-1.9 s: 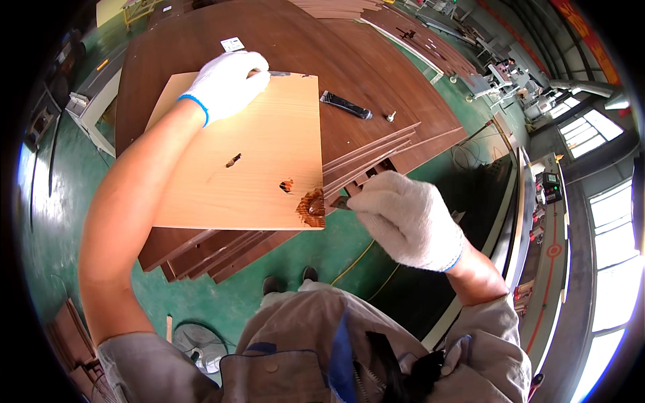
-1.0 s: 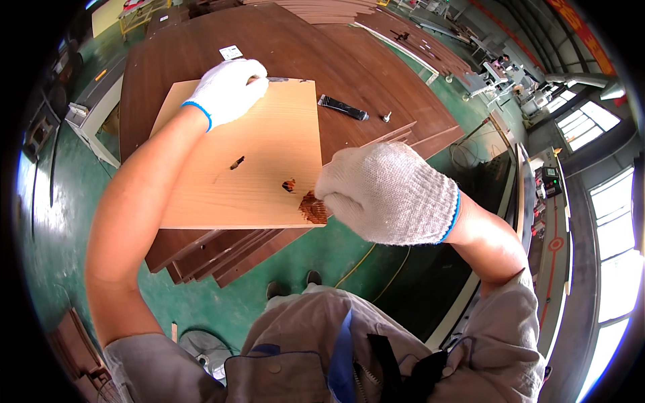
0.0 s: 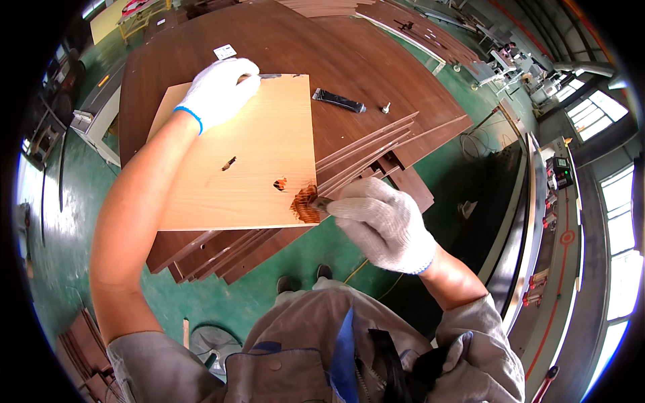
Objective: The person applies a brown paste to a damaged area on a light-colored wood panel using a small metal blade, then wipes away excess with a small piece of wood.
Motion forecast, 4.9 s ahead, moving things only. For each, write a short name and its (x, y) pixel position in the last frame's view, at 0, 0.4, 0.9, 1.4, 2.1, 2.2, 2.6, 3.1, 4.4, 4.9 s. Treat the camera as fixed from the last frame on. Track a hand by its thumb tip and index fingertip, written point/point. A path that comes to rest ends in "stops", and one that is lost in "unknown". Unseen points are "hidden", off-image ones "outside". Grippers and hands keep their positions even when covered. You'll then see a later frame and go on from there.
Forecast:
small metal blade: (321, 204) (312, 191) hidden hidden (344, 191) (323, 182) (320, 190) (317, 198) (319, 194) (335, 210)
right hand: (349, 220)/(341, 209) (344, 200)/(335, 193) (337, 211)/(333, 206) (345, 203)/(341, 199) (361, 209)/(355, 200) (353, 197)/(346, 188) (345, 208)/(342, 202) (333, 217)/(330, 207) (344, 209)/(338, 201) (349, 227)/(348, 218)

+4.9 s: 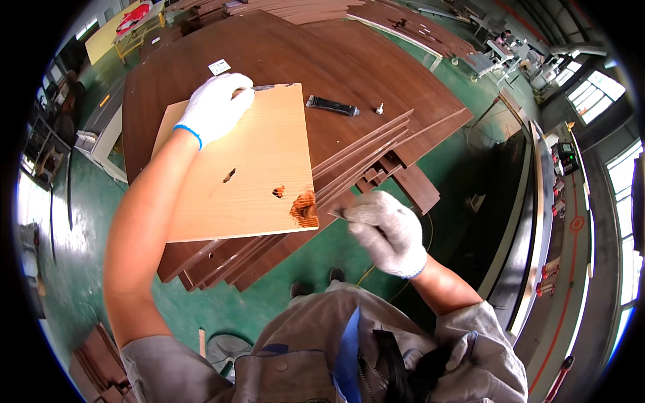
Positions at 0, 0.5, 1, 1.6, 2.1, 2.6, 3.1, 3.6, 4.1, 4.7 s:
small metal blade: (336, 213) (344, 216) (326, 233) (388, 245) (471, 239) (512, 201) (516, 191) (503, 112) (499, 96) (492, 62)
left hand: (250, 92)/(246, 86) (243, 93)/(241, 85) (237, 91)/(236, 83) (204, 73)/(208, 60) (474, 227)/(473, 204) (460, 233)/(459, 225) (490, 162)/(488, 158) (476, 111)/(472, 110) (471, 79)/(469, 79) (469, 59)/(467, 58)
right hand: (351, 228)/(348, 220) (351, 235)/(353, 222) (335, 246)/(331, 232) (387, 259)/(389, 244) (471, 247)/(468, 247) (510, 208)/(511, 204) (513, 192)/(513, 193) (501, 114)/(501, 115) (496, 97)/(497, 98) (490, 64)/(491, 64)

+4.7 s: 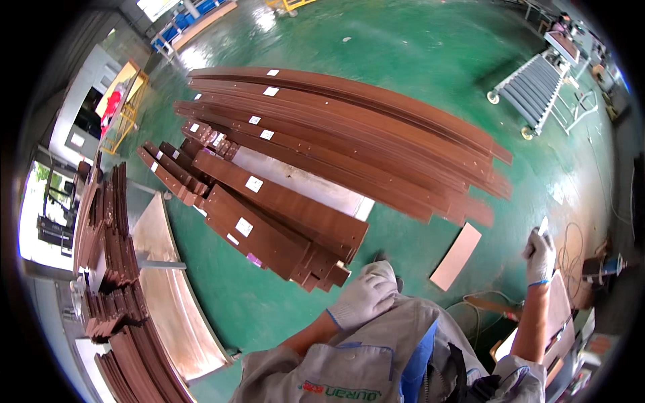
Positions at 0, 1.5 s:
left hand: (394, 302)/(397, 286) (422, 238)/(416, 234)
right hand: (534, 235)/(533, 240) (459, 188)/(458, 180)

